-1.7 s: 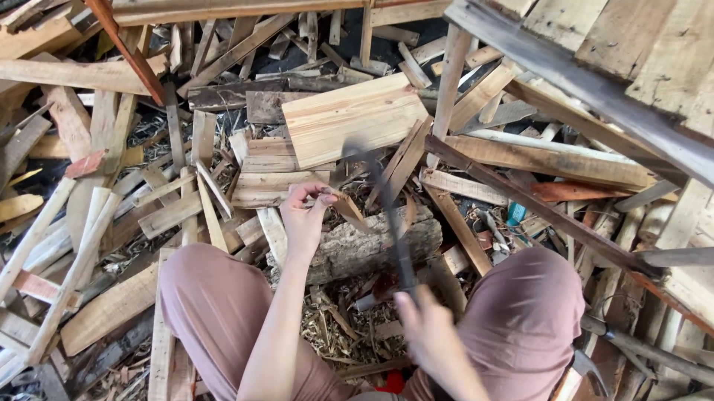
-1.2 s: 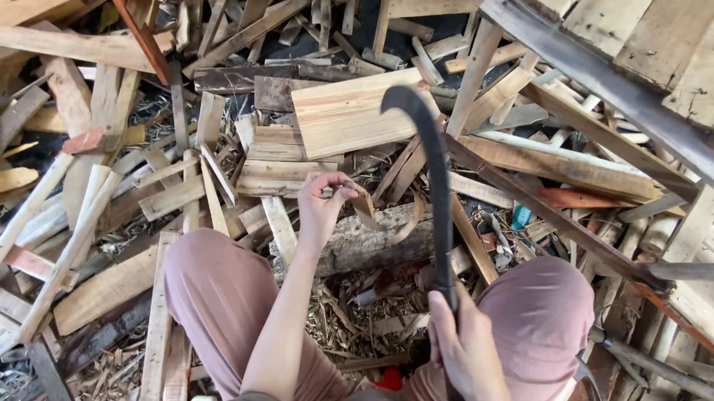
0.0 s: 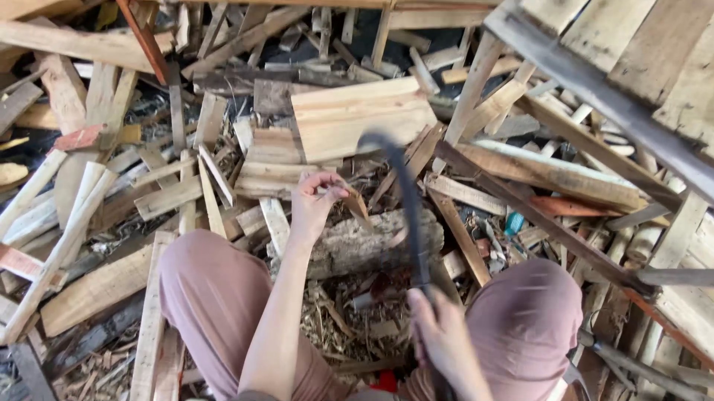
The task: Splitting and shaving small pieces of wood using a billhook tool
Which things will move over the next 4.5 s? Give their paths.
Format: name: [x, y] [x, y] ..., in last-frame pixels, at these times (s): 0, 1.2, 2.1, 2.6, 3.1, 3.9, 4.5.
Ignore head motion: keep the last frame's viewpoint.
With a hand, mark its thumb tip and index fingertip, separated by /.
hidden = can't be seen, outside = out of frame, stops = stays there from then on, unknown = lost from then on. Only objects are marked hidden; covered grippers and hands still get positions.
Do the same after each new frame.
dark curved billhook: [419, 256] [381, 272] [398, 254] [379, 272] [409, 246] [381, 259] [376, 271]
left hand: [350, 192]/[344, 185] [342, 195]/[337, 189] [340, 193]/[341, 193] [335, 190]/[334, 181] [338, 191]/[336, 183] [333, 187]/[332, 176] [321, 159]/[332, 186]
right hand: [412, 296]/[408, 311] [385, 290]/[385, 315] [390, 282]/[388, 294] [374, 283]/[373, 304] [400, 282]/[403, 299] [376, 282]/[379, 294] [373, 283]/[377, 307]

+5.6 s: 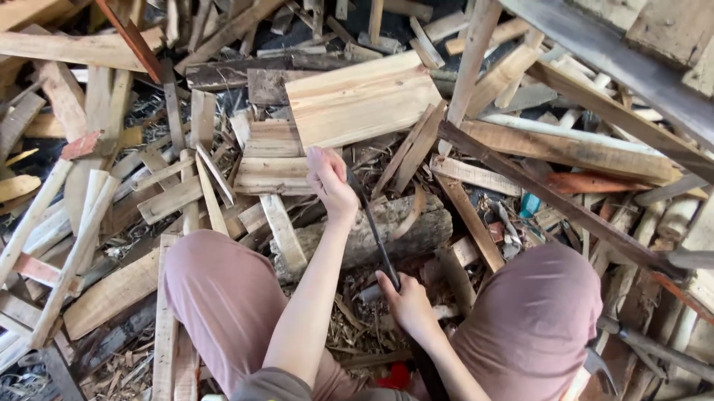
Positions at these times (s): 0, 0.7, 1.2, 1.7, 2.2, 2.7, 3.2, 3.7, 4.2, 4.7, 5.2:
dark curved billhook: [387, 265] [388, 265] [411, 233] [392, 254] [389, 257] [407, 251] [407, 252] [395, 254] [394, 256] [400, 254] [413, 249]
short flat wooden slat: hidden hidden hidden hidden hidden [394, 169] [397, 171] [368, 173] [360, 173] [360, 172] [336, 164]
left hand: [314, 154]/[336, 172] [320, 155]/[342, 178] [328, 149]/[348, 174] [350, 139]/[368, 172] [320, 133]/[344, 160] [292, 149]/[294, 142] [274, 170]/[278, 161] [267, 170]/[272, 161] [275, 174]/[278, 164] [277, 169]/[282, 162] [309, 176]/[309, 170]
right hand: [380, 276]/[388, 302] [382, 277]/[391, 300] [402, 262]/[396, 273] [389, 268]/[392, 295] [384, 267]/[387, 289] [404, 277]/[416, 232] [406, 283]/[410, 241] [398, 276]/[395, 239] [396, 279]/[395, 240] [400, 281]/[399, 244] [411, 277]/[418, 237]

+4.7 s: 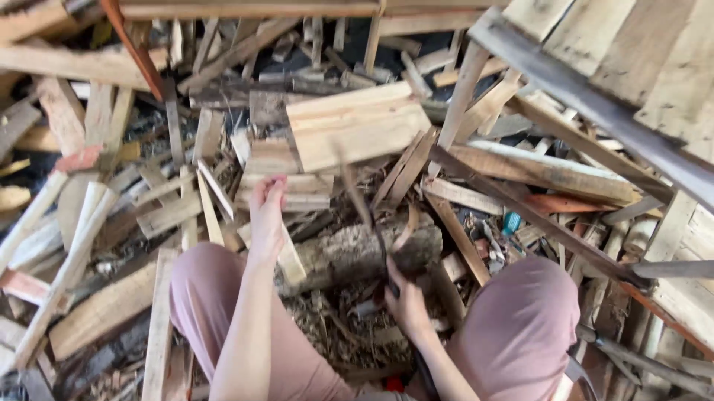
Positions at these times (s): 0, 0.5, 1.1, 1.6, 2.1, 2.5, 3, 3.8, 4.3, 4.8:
dark curved billhook: [389, 270] [404, 267] [424, 272] [434, 272] [431, 271] [439, 262] [430, 260] [391, 274] [391, 272] [388, 277]
short flat wooden slat: [355, 192] [333, 183] [337, 184] [335, 180] [346, 180] [344, 181] [351, 197] [346, 225] stops
left hand: [278, 185]/[282, 178] [306, 193]/[305, 187] [366, 218]/[368, 208] [340, 194]/[331, 191] [364, 210]/[350, 203] [367, 202]/[370, 209] [341, 189]/[353, 188] [332, 216]/[341, 211] [338, 223]/[330, 189] [332, 206]/[345, 183]
right hand: [389, 295]/[389, 260] [401, 292]/[407, 254] [415, 299]/[423, 266] [422, 293]/[433, 258] [419, 298]/[429, 267] [423, 295]/[434, 264] [419, 286]/[422, 281] [385, 290]/[392, 283] [385, 291]/[390, 286] [381, 286]/[378, 289]

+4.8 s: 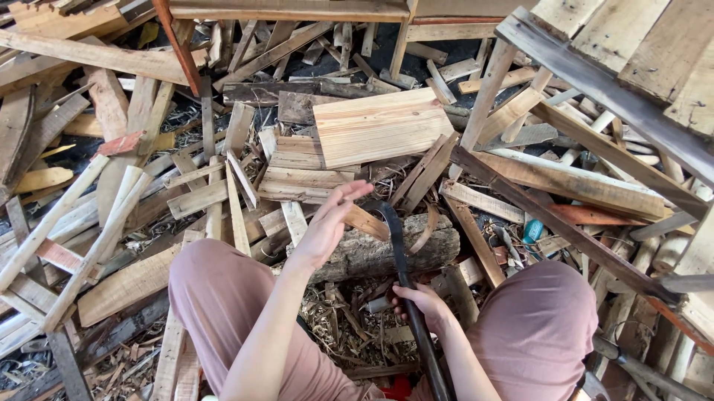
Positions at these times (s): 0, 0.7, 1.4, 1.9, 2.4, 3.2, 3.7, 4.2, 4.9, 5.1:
dark curved billhook: [404, 278] [398, 289] [398, 289] [398, 289] [398, 289] [398, 289] [398, 289] [398, 289] [398, 289] [409, 296]
short flat wooden slat: [364, 222] [398, 227] [404, 236] [394, 238] [368, 217] [359, 211] [362, 222] [395, 226] [384, 211] [387, 213]
left hand: [352, 203]/[367, 182] [398, 222]/[408, 224] [392, 210]/[392, 208] [382, 217]/[364, 236] [370, 199]/[384, 199] [362, 193]/[374, 183] [365, 202]/[372, 197] [400, 227]/[423, 206] [397, 227]/[390, 187] [392, 225]/[390, 188]
right hand: [397, 288]/[394, 291] [403, 223]/[408, 247] [446, 223]/[433, 244] [415, 238]/[411, 257] [349, 298]/[364, 299] [359, 289]/[370, 304] [358, 289]/[372, 284] [378, 310]/[375, 315] [412, 282]/[441, 250] [403, 290]/[425, 260]

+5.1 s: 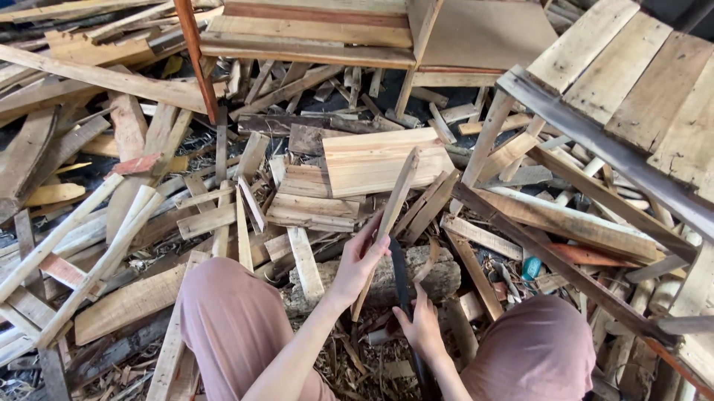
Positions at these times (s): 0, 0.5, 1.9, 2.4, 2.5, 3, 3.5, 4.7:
dark curved billhook: [405, 304] [400, 292] [424, 280] [411, 278] [417, 267] [416, 229] [405, 225] [416, 275]
short flat wooden slat: [385, 232] [361, 275] [368, 228] [364, 225] [363, 227] [366, 223] [366, 226] [380, 230]
left hand: [390, 242]/[388, 209] [365, 268]/[376, 271] [366, 214]/[361, 206] [360, 210]/[355, 203] [358, 213]/[355, 206] [361, 207]/[352, 205] [363, 209]/[355, 200] [389, 217]/[378, 208]
right hand: [396, 312]/[417, 283] [406, 292]/[418, 275] [395, 321]/[396, 302] [395, 324]/[401, 320] [397, 316]/[402, 315] [388, 298]/[396, 300] [391, 305]/[397, 305] [385, 322]/[390, 318]

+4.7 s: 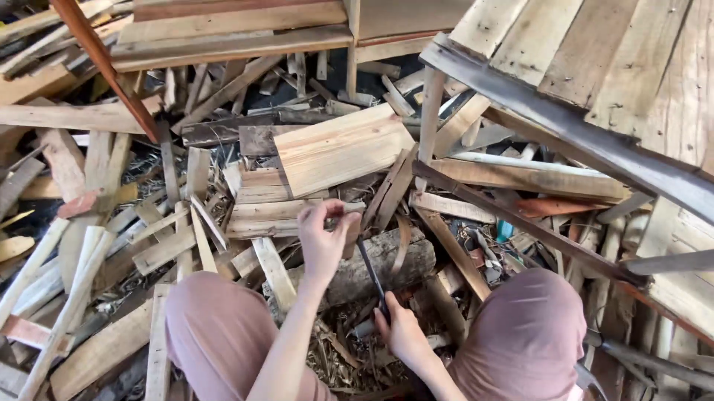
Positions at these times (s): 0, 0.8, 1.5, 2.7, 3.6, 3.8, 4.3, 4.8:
dark curved billhook: [379, 293] [394, 288] [396, 279] [383, 283] [385, 280] [378, 285] [385, 282] [389, 282]
short flat wooden slat: [351, 228] [360, 209] [376, 196] [337, 217] [340, 219] [339, 221] [296, 230] [304, 266]
left hand: [359, 213]/[346, 205] [348, 232]/[313, 189] [296, 229]/[292, 178] [339, 217]/[329, 207] [344, 213]/[333, 213] [342, 213]/[330, 212] [266, 206]/[268, 181] [256, 214]/[300, 188]
right hand: [377, 315]/[382, 310] [389, 308]/[396, 299] [389, 300]/[394, 301] [381, 304]/[389, 294] [376, 295]/[381, 294] [372, 300]/[376, 293] [385, 302]/[383, 298] [386, 298]/[388, 301]

